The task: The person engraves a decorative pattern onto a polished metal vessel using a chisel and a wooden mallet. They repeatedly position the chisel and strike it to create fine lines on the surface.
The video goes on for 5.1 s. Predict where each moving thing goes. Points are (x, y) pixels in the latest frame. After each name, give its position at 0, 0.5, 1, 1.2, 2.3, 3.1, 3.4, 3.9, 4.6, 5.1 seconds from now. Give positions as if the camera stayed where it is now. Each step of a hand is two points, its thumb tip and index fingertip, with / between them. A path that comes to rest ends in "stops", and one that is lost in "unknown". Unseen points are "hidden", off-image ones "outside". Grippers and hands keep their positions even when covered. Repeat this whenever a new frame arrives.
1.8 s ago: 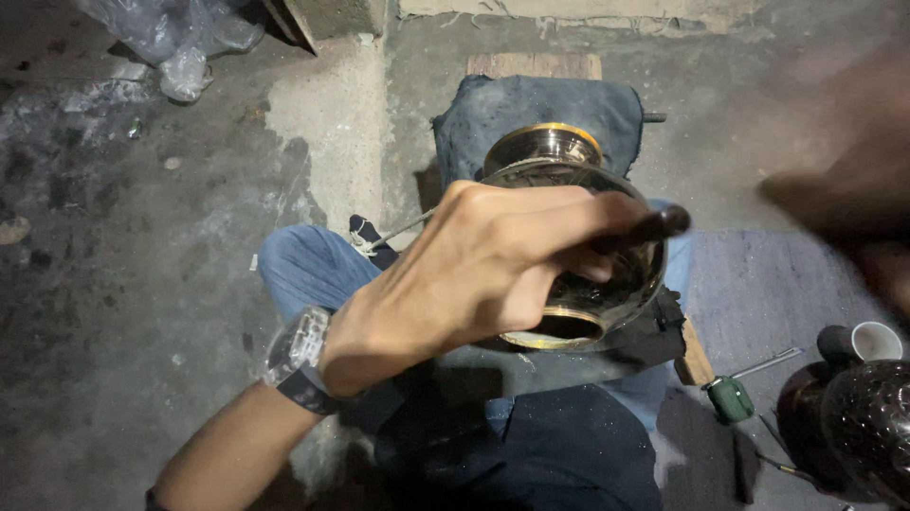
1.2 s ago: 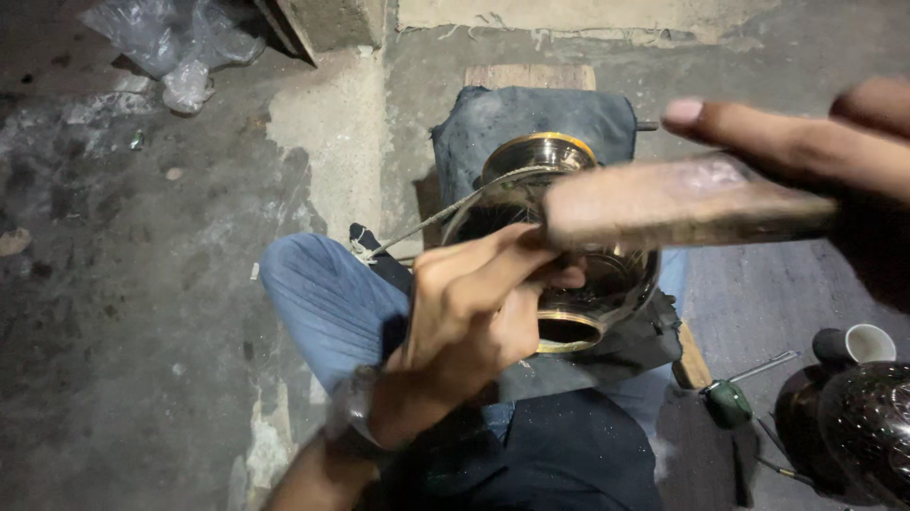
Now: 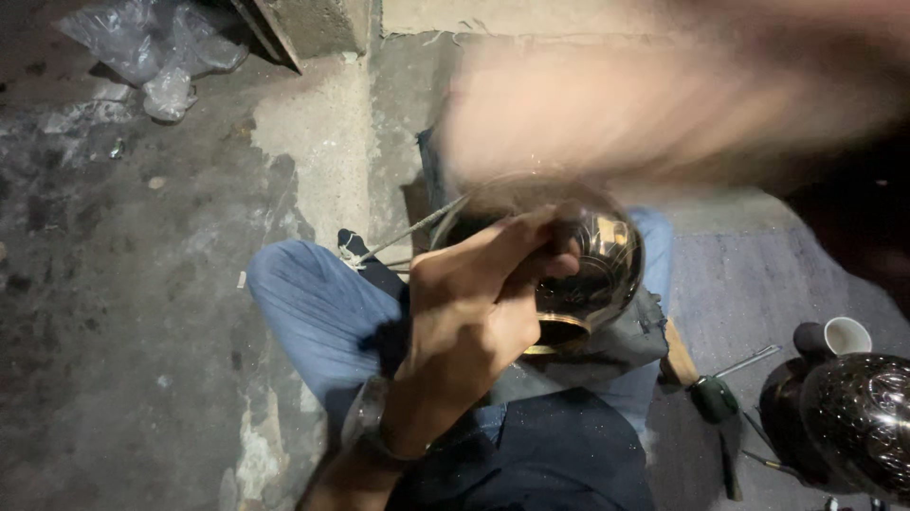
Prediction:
metal engraving chisel: (564, 227) (566, 238) (661, 277) (653, 254) (636, 249) (693, 307) (694, 329) (703, 328) (702, 311) (677, 293)
flat wooden mallet: (711, 121) (726, 186) (849, 271) (828, 250) (855, 192) (826, 322) (816, 369) (809, 346) (820, 370) (827, 334)
left hand: (541, 253)/(558, 229) (546, 249)/(574, 222) (596, 272)/(677, 250) (599, 253)/(682, 234) (597, 256)/(633, 234) (621, 281)/(728, 273) (609, 294)/(714, 296) (661, 308)/(746, 313) (643, 280)/(733, 287) (601, 273)/(710, 253)
right hand: (699, 180)/(642, 109) (742, 187)/(706, 123) (765, 274)/(771, 233) (738, 268)/(751, 246) (748, 242)/(780, 188) (769, 293)/(837, 242) (757, 334)/(855, 297) (724, 332)/(837, 297) (755, 347)/(771, 341) (761, 341)/(775, 261)

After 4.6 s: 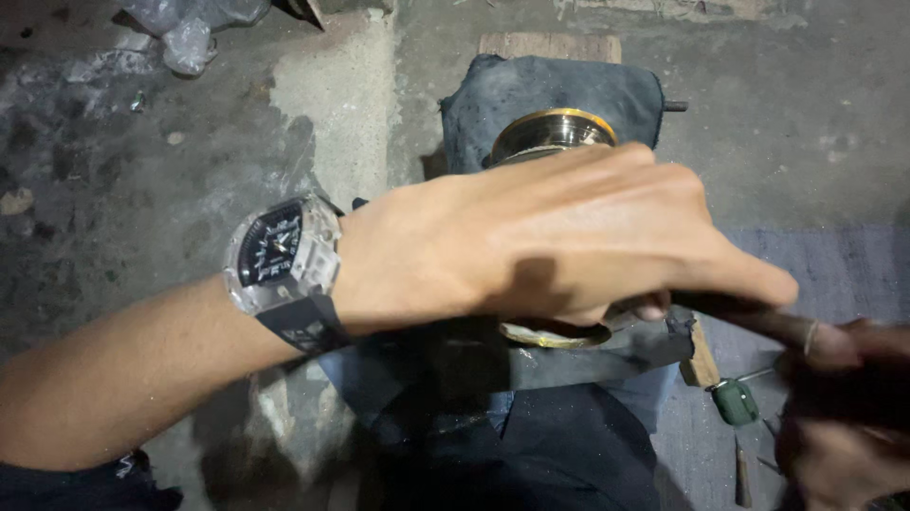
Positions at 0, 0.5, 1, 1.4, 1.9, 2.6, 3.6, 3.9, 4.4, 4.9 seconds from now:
metal engraving chisel: (739, 315) (714, 293) (728, 154) (736, 252) (724, 239) (718, 259) (720, 247) (708, 244) (711, 228) (726, 257)
flat wooden mallet: (860, 386) (877, 350) (854, 306) (844, 292) (858, 289) (850, 294) (836, 270) (843, 292) (854, 301) (829, 290)
left hand: (675, 276)/(780, 291) (628, 263)/(760, 251) (693, 215)/(765, 130) (677, 259)/(797, 219) (657, 248)/(790, 219) (681, 260)/(748, 262) (638, 249)/(748, 232) (622, 250)/(716, 232) (655, 243)/(744, 208) (644, 243)/(745, 237)
right hand: (788, 355)/(808, 350) (797, 350)/(827, 264) (748, 320)/(849, 262) (746, 308)/(834, 264) (798, 284)/(795, 289) (783, 278)/(801, 284) (790, 294)/(817, 228) (794, 272)/(791, 277) (819, 297)/(816, 285) (808, 310)/(801, 277)

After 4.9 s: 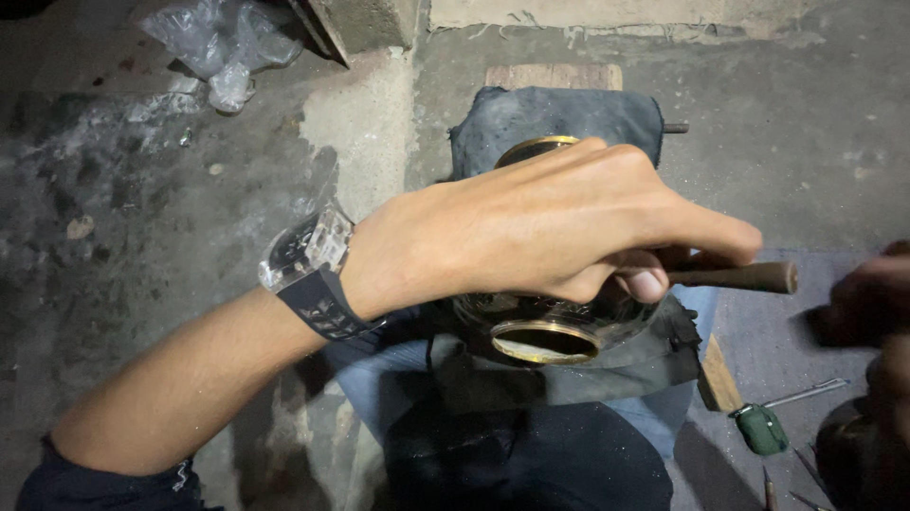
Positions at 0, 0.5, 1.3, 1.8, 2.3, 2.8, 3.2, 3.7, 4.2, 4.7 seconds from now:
metal engraving chisel: (714, 277) (696, 271) (667, 274) (630, 225) (621, 194) (649, 194) (644, 213) (655, 226) (656, 251) (673, 266)
flat wooden mallet: (864, 312) (842, 271) (819, 262) (856, 157) (844, 244) (899, 155) (754, 144) (846, 89) (784, 182) (905, 222)
left hand: (634, 263)/(731, 257) (607, 276)/(704, 256) (581, 274)/(686, 254) (560, 248)/(629, 206) (616, 242)/(637, 173) (624, 231)/(652, 183) (619, 242)/(648, 193) (601, 244)/(656, 214) (629, 270)/(664, 237) (584, 291)/(653, 261)
right hand: (843, 333)/(833, 298) (816, 292)/(816, 244) (802, 290)/(798, 187) (791, 247)/(760, 149) (778, 227)/(834, 209) (790, 204)/(808, 173) (761, 185)/(750, 99) (777, 193)/(777, 121) (824, 245)/(789, 165) (810, 261)/(793, 239)

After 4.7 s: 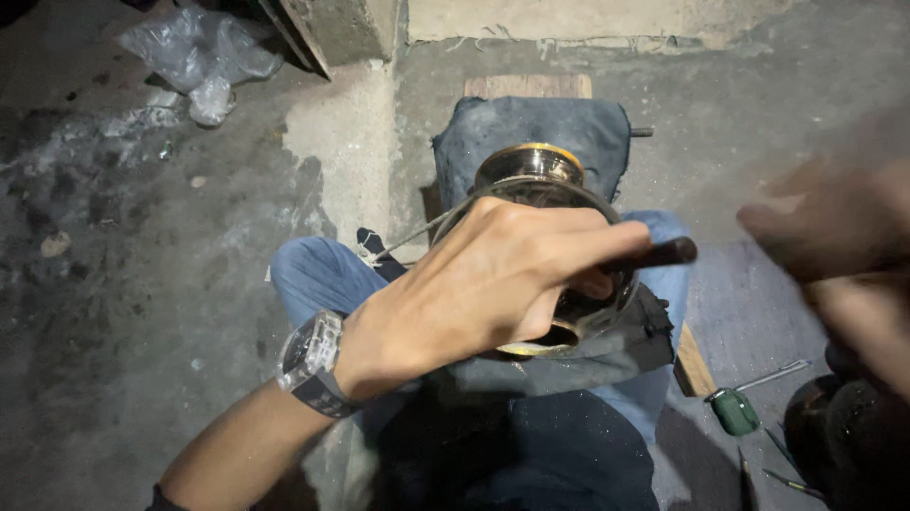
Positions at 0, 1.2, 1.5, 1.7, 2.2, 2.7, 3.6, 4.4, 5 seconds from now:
metal engraving chisel: (643, 257) (684, 281) (652, 277) (660, 271) (623, 259) (654, 240) (600, 258) (388, 143) (366, 233)
flat wooden mallet: (846, 213) (831, 278) (793, 269) (826, 257) (775, 233) (842, 209) (739, 232) (743, 223) (732, 191)
left hand: (565, 283)/(625, 252) (586, 281)/(705, 256) (571, 266)/(705, 236) (576, 279)/(683, 239) (584, 289)/(647, 231) (602, 269)/(641, 234) (574, 274)/(623, 255) (412, 151)/(391, 126) (393, 239)/(366, 222)
right hand: (768, 251)/(752, 232) (797, 261)/(809, 232) (772, 252)/(797, 222) (768, 253)/(778, 222) (740, 237)/(746, 180) (772, 207)/(797, 184) (750, 231)/(752, 196) (664, 261)/(661, 257) (661, 241)/(676, 207)

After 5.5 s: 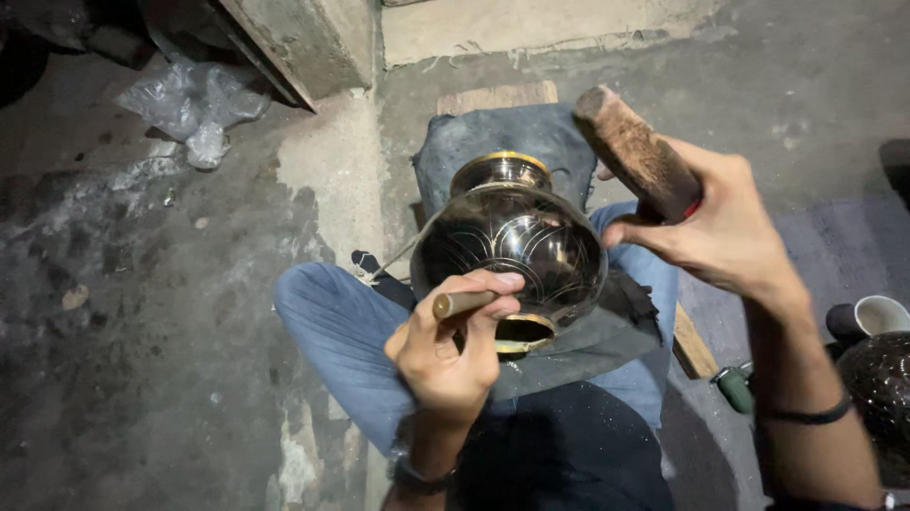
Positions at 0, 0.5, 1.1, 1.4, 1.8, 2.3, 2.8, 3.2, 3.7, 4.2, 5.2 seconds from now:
metal engraving chisel: (469, 299) (472, 289) (475, 276) (477, 269) (606, 276) (629, 291) (656, 328) (661, 320) (642, 308) (591, 267) (489, 299)
flat wooden mallet: (647, 163) (441, 278) (455, 302) (708, 193) (776, 267) (828, 276) (738, 346) (807, 321) (799, 312) (806, 205) (578, 130)
left hand: (496, 289)/(481, 275) (506, 303)/(504, 301) (502, 307)/(505, 285) (500, 284)/(500, 251) (565, 294)/(615, 261) (563, 287)/(659, 262) (612, 303)/(687, 310) (621, 309)/(699, 300) (563, 280)/(683, 274) (526, 292)/(567, 264) (507, 293)/(500, 272)
right hand: (608, 230)/(617, 167) (566, 223)/(534, 187) (608, 217)/(510, 203) (720, 243)/(688, 146) (698, 294)/(700, 260) (753, 274)/(745, 235) (682, 320)/(719, 295) (724, 308)/(761, 293) (703, 306)/(729, 266) (713, 240)/(690, 193) (644, 206)/(610, 107)

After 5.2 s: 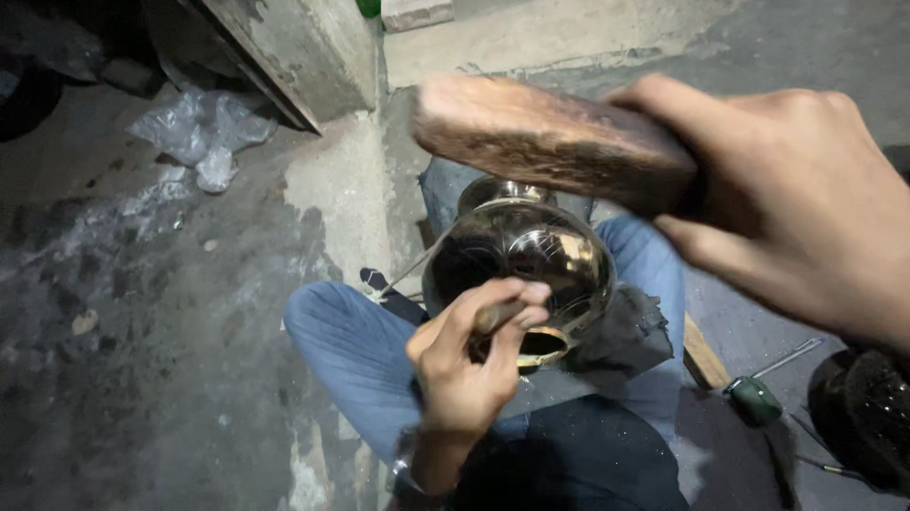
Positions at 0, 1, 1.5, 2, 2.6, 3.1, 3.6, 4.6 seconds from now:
metal engraving chisel: (500, 314) (491, 315) (486, 316) hidden hidden (635, 304) (647, 310) hidden
flat wooden mallet: (583, 146) (551, 274) (538, 240) (559, 288) (679, 248) (773, 297) (828, 314) (610, 233)
left hand: (518, 307)/(510, 286) (504, 334)/(497, 310) (518, 303)/(489, 292) (513, 316)/(511, 287) (542, 314)/(565, 287) (563, 309)/(666, 279) (578, 300)/(671, 286) (527, 309)/(546, 284)
right hand: (651, 218)/(613, 123) (580, 237)/(488, 220) (634, 243)/(563, 165) (648, 200)/(549, 203) (727, 245)/(678, 170) (756, 323)/(742, 260) (746, 291)/(782, 291) (707, 211)/(623, 155)

